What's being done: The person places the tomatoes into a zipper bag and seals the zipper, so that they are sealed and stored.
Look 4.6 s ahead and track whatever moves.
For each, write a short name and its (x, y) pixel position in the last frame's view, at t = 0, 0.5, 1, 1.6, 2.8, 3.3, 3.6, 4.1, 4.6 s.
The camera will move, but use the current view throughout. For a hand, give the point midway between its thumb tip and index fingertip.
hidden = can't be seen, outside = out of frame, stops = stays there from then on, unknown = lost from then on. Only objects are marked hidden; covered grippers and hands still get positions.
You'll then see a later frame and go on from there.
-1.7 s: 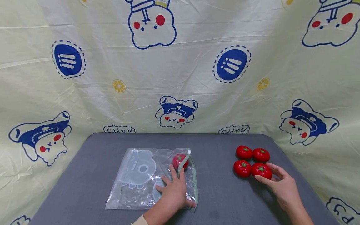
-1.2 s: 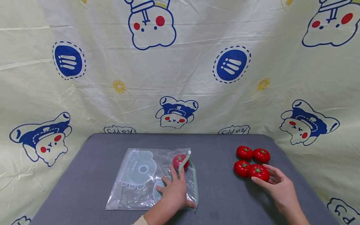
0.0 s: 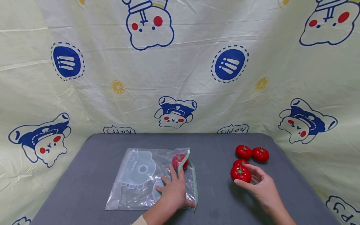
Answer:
red tomato: (241, 175) (231, 175) (224, 175) (216, 175) (205, 173) (202, 172) (199, 172) (196, 171) (194, 170)
right hand: (245, 169) (236, 170) (229, 170) (222, 170) (211, 168) (207, 169) (205, 168) (203, 168) (202, 167)

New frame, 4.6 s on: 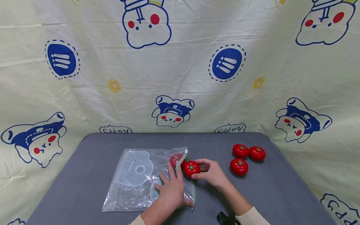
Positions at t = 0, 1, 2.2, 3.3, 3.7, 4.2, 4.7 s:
red tomato: (177, 161) (172, 158) (165, 157) stops
red tomato: (191, 169) (186, 167) (180, 164) (178, 163) stops
right hand: (199, 166) (196, 164) (192, 163) (195, 162) (198, 163) (203, 163) (210, 164)

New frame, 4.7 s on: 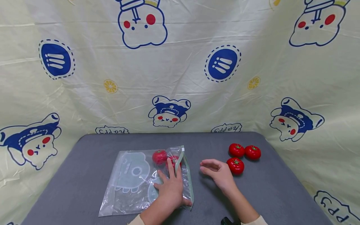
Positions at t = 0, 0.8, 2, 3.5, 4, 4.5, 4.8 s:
right hand: (207, 164) (219, 163) (239, 159) (239, 161) stops

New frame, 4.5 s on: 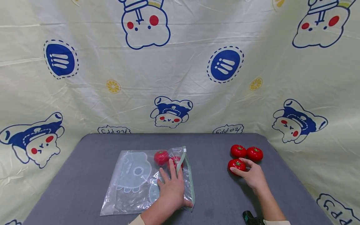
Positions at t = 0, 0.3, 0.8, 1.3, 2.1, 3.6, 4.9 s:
red tomato: (237, 167) (237, 167) (235, 169) (229, 170) (220, 171) (203, 171) (192, 171)
right hand: (241, 162) (240, 164) (238, 165) (233, 167) (224, 168) (210, 168) (201, 169)

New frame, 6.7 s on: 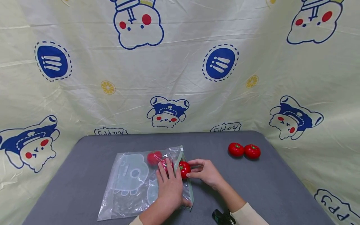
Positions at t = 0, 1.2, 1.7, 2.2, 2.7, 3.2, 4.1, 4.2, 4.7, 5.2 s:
red tomato: (166, 166) (161, 168) (158, 170) stops
red tomato: (182, 170) (179, 169) (176, 169) stops
right hand: (193, 167) (191, 168) (190, 169) (190, 170) (199, 163) (217, 152) (244, 140) (247, 140) (255, 142) (257, 145)

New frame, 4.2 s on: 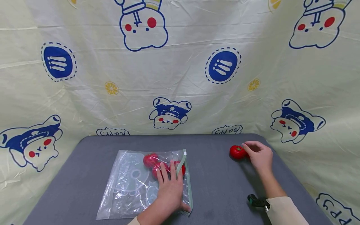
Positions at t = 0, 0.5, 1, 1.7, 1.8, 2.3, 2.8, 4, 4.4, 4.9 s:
right hand: (249, 142) (256, 145) (258, 148) (258, 150) (258, 150) (259, 150) (259, 151) (259, 153) stops

